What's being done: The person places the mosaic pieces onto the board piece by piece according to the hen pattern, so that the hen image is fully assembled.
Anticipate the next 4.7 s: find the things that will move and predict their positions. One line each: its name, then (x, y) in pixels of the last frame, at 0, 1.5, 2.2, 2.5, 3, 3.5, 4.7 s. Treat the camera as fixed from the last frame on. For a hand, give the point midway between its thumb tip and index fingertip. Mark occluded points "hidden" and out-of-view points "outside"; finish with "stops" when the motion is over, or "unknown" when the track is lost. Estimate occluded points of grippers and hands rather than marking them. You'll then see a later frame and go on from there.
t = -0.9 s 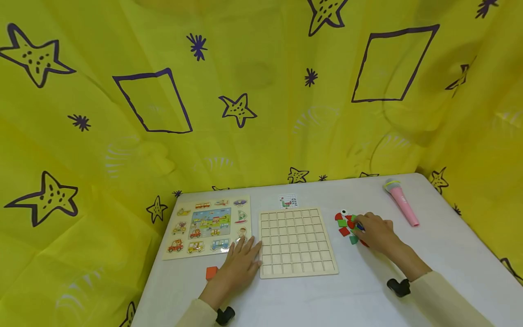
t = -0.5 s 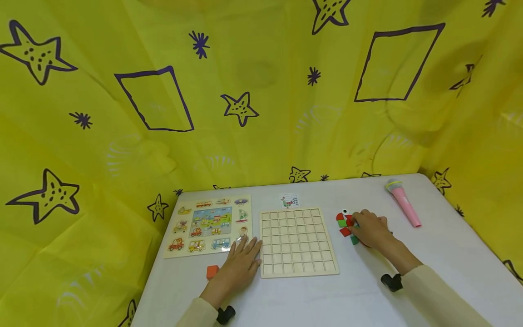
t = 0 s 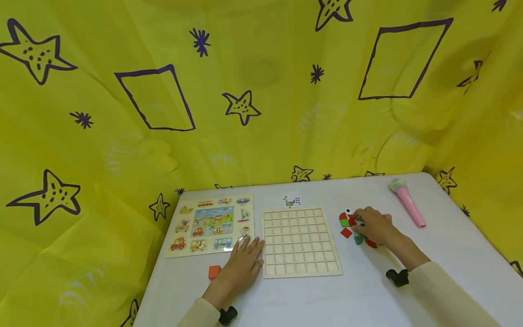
red quarter-circle mosaic piece: (371, 243) (368, 245) (362, 245) (355, 241) (316, 223) (282, 219) (276, 223)
right hand: (358, 225) (373, 251) (367, 248) (358, 245) (319, 226) (286, 221) (281, 225)

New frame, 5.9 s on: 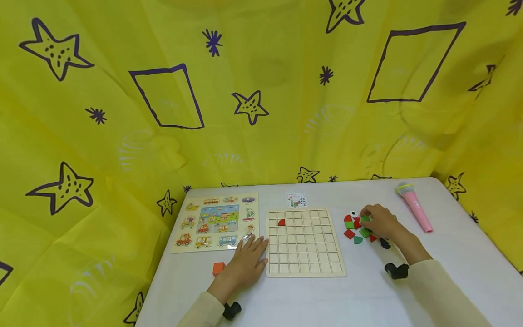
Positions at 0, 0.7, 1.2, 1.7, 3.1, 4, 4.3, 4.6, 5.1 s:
red triangle mosaic piece: (356, 220) (353, 217) (351, 215) (351, 214) (274, 228) stops
right hand: (365, 220) (358, 220) (354, 217) (352, 217) (276, 233) (276, 234) (277, 234) (281, 231) (322, 206)

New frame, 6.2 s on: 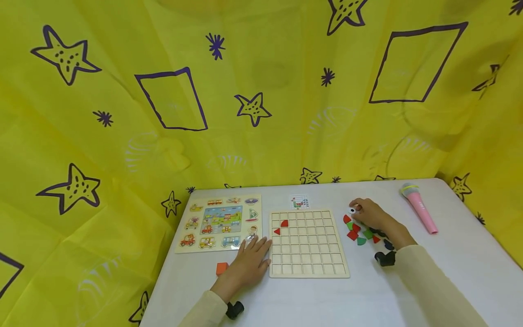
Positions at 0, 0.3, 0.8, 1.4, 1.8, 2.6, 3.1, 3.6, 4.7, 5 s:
white mosaic piece with black eye dot: (352, 210) (352, 212) (352, 212) (351, 211) (335, 208) (288, 228) (285, 230) stops
right hand: (356, 213) (355, 214) (356, 215) (355, 214) (339, 212) (292, 230) (288, 233) (288, 229) (320, 220) (345, 218)

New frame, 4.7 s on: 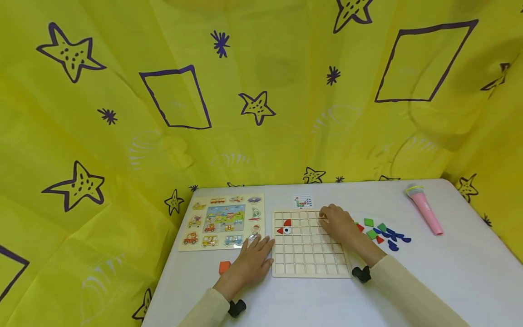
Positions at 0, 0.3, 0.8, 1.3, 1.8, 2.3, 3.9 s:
light green square mosaic piece: (369, 222) (369, 222) (369, 222) (365, 219) (358, 216) (346, 213) (288, 238)
right hand: (323, 220) (348, 218) (375, 221) (371, 221) (361, 217) (349, 215) (291, 243)

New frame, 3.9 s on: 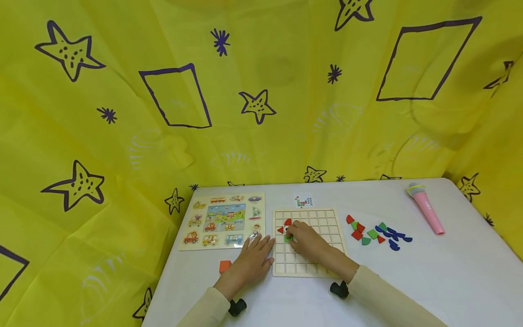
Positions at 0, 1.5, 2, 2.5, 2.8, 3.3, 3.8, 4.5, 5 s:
light green square mosaic piece: (355, 225) (355, 225) (355, 225) (353, 224) (348, 224) (335, 225) (296, 242) (289, 247) (288, 247)
right hand: (292, 242) (370, 232) (365, 228) (356, 226) (352, 226) (338, 227) (300, 246) (293, 251) (298, 250)

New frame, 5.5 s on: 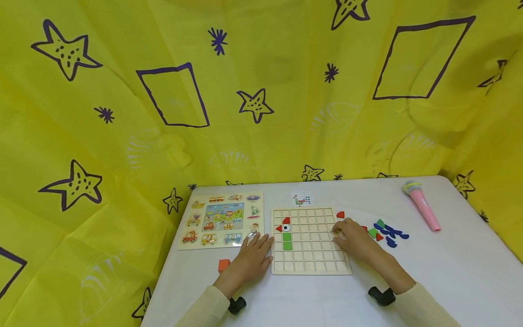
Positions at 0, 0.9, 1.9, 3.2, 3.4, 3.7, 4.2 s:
dark green quarter-circle mosaic piece: (363, 241) (362, 245) (346, 240) (287, 254) stops
right hand: (337, 238) (366, 248) (349, 243) (293, 260) (293, 259) (294, 258) (301, 255)

